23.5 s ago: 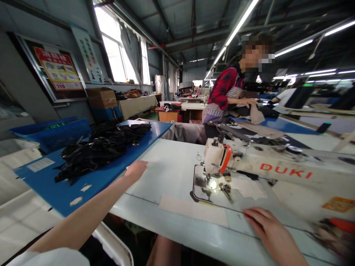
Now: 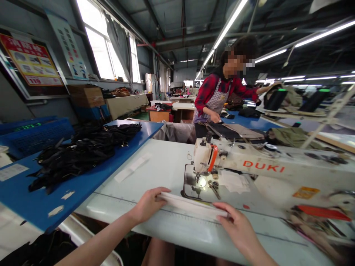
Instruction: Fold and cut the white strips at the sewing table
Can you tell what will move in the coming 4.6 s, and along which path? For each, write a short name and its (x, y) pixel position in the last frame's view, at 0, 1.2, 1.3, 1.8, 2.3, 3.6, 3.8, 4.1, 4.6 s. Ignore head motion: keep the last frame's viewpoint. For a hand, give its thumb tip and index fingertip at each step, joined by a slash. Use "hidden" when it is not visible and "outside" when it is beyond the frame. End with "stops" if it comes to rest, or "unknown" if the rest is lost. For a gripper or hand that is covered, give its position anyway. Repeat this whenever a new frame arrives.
long white strips: (193, 207) (190, 209) (190, 210) (189, 210) (187, 208) (191, 209) (188, 205) stops
left hand: (165, 203)/(170, 193) (161, 202)/(168, 194) (161, 202)/(169, 195) (159, 202)/(169, 192) (158, 196)/(163, 186) (162, 202)/(166, 198) (160, 193)/(161, 188) (157, 194)/(159, 187) (154, 195)/(155, 188)
right hand: (220, 216)/(214, 206) (215, 215)/(209, 201) (214, 215)/(208, 203) (213, 214)/(209, 202) (215, 212)/(208, 204) (219, 218)/(219, 223) (215, 207)/(220, 217) (213, 206)/(220, 215) (218, 209)/(218, 205)

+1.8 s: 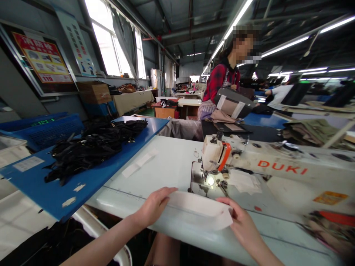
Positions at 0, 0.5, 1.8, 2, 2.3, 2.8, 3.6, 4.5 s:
long white strips: (197, 209) (195, 206) (200, 208) (195, 204) (193, 204) (193, 203) (194, 203) (193, 206)
left hand: (166, 199)/(177, 189) (165, 193)/(170, 183) (169, 199)/(173, 195) (167, 190)/(168, 185) (164, 190)/(166, 184) (161, 192)/(162, 185) (167, 202)/(172, 183) (164, 205)/(173, 194)
right hand: (222, 214)/(218, 201) (225, 213)/(217, 203) (229, 219)/(229, 224) (225, 207)/(230, 218) (223, 207)/(229, 215) (229, 210)/(227, 205) (223, 213)/(221, 198) (221, 221)/(214, 204)

